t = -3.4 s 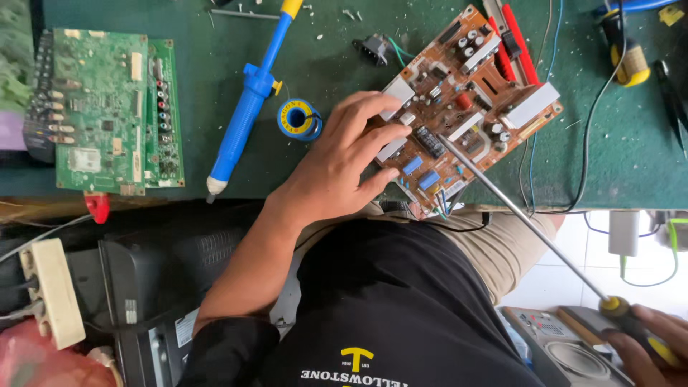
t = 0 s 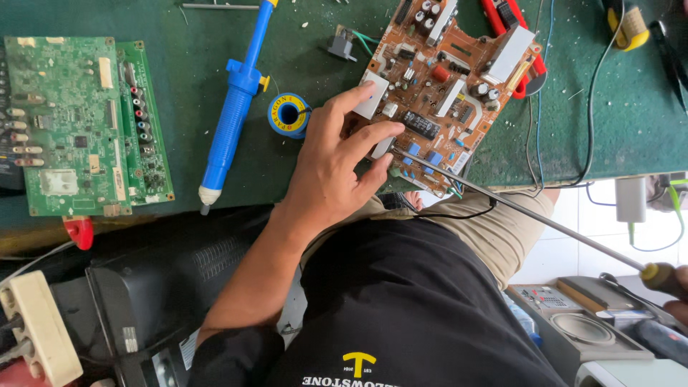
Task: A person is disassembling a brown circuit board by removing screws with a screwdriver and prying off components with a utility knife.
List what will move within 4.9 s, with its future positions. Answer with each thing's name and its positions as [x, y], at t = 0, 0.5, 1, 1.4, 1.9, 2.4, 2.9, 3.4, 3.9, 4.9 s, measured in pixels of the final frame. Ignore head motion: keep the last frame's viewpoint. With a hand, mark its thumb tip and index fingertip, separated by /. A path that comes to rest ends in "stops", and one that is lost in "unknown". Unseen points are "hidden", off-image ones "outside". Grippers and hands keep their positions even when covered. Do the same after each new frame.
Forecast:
long screwdriver with black and yellow handle: hidden [553, 242] [531, 237] [531, 227] [531, 218] [536, 216] [549, 222] [543, 215] [516, 210] [624, 247]
left hand: [385, 152]/[399, 128] [381, 153]/[393, 128] [367, 141]/[369, 108] [369, 131]/[365, 108] [379, 137]/[368, 107] [377, 137]/[366, 106] [371, 147]/[366, 114] [371, 160]/[392, 142] [372, 160]/[390, 149] [381, 157]/[393, 148]

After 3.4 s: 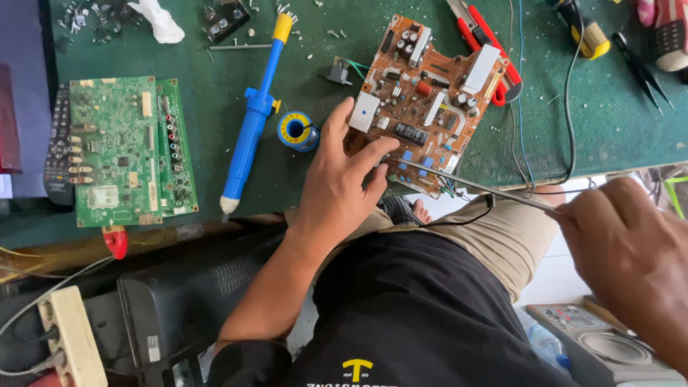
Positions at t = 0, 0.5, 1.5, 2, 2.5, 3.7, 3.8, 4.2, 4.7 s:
long screwdriver with black and yellow handle: [543, 207] [515, 201] [617, 225] [621, 232] [625, 276] [601, 47] stops
left hand: [377, 163]/[394, 144] [379, 163]/[394, 152] [386, 160]/[397, 152] [386, 153]/[386, 163] [290, 78]/[302, 76] [376, 170]/[388, 137] [376, 167]/[388, 135] [370, 167]/[389, 133] [370, 164]/[387, 133]
right hand: [554, 213]/[567, 210] [517, 209]/[539, 212] [483, 189]/[491, 186] [631, 207]/[641, 215] outside [481, 141]/[497, 121] [421, 168]/[430, 147] [380, 157]/[391, 143] [386, 155]/[392, 140]

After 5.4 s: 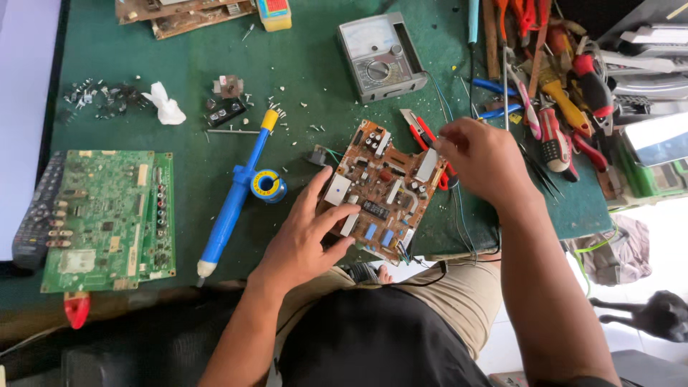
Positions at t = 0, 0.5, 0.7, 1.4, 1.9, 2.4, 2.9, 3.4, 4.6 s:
brown circuit board: [383, 189] [375, 191] [339, 134] [349, 176] [359, 185] [376, 187] stops
red utility knife: [427, 142] [435, 125] [508, 102] [460, 230] [488, 213] [429, 282] [402, 267] [400, 272] [464, 243]
left hand: [349, 237]/[358, 206] [351, 252]/[350, 223] [333, 220]/[313, 188] [359, 241]/[345, 212] [372, 248]/[355, 221] [383, 243]/[376, 218] [382, 243]/[373, 217] [377, 242]/[371, 216] [385, 240]/[378, 229]
right hand: [440, 141]/[444, 135] [431, 131]/[438, 120] [505, 84]/[509, 83] [470, 219]/[454, 226] [490, 218]/[484, 215] [426, 297]/[428, 261] [405, 290]/[401, 248] [400, 307]/[389, 251] [458, 257]/[466, 221]

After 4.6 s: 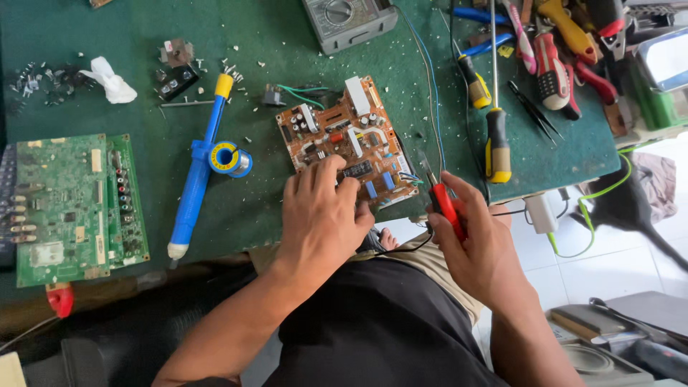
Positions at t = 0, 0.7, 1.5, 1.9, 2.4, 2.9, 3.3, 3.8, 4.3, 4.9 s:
brown circuit board: [346, 147] [354, 148] [370, 137] stops
red utility knife: [443, 202] [421, 159] [418, 149] stops
left hand: [359, 206]/[348, 195] [361, 213]/[352, 198] [362, 206]/[358, 194] [362, 206]/[358, 192] [361, 213]/[358, 194] [363, 207]/[362, 191] stops
right hand: [436, 219]/[444, 178] [408, 191]/[420, 128] [414, 184]/[423, 127] stops

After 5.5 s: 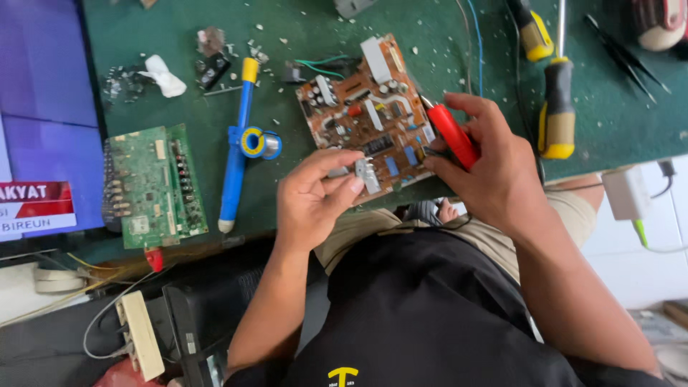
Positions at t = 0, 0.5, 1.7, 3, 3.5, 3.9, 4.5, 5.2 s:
brown circuit board: [363, 120] [311, 143] [311, 143] [354, 127] [355, 126] [353, 123] [355, 125] [350, 127]
red utility knife: [445, 127] [463, 97] [495, 87] stops
small grey component with metal pins: [363, 170] [316, 167] hidden hidden hidden hidden hidden hidden
left hand: [357, 181]/[356, 159] [311, 182]/[309, 156] [237, 157]/[229, 135] [334, 176]/[346, 158] [336, 176]/[340, 159] [364, 201]/[354, 174] stops
right hand: [429, 166]/[450, 103] [450, 121]/[462, 92] [496, 94]/[500, 87] [491, 101]/[502, 81] stops

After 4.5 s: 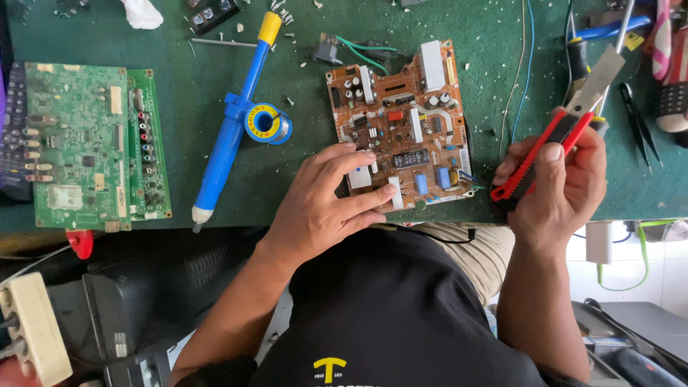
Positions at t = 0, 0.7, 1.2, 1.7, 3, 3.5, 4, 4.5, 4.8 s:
brown circuit board: [401, 131] [397, 133] [395, 132] [397, 133] [396, 138] [410, 129] [404, 159] outside outside
red utility knife: [559, 129] [555, 130] [552, 132] [564, 130] [553, 135] [564, 126] [544, 175] [540, 171] [513, 133]
left hand: [386, 212]/[391, 189] [383, 210]/[389, 188] [382, 211]/[387, 188] [381, 210]/[387, 184] [382, 213]/[379, 160] [382, 177]/[388, 141] [405, 216]/[411, 172] [137, 1]/outside outside
right hand: [556, 143]/[558, 122] [556, 141]/[557, 120] [554, 141]/[554, 121] [567, 140]/[566, 121] [527, 144]/[552, 119] [524, 124]/[545, 97] [523, 151]/[529, 128] [521, 145]/[582, 101] [498, 120]/[545, 69]

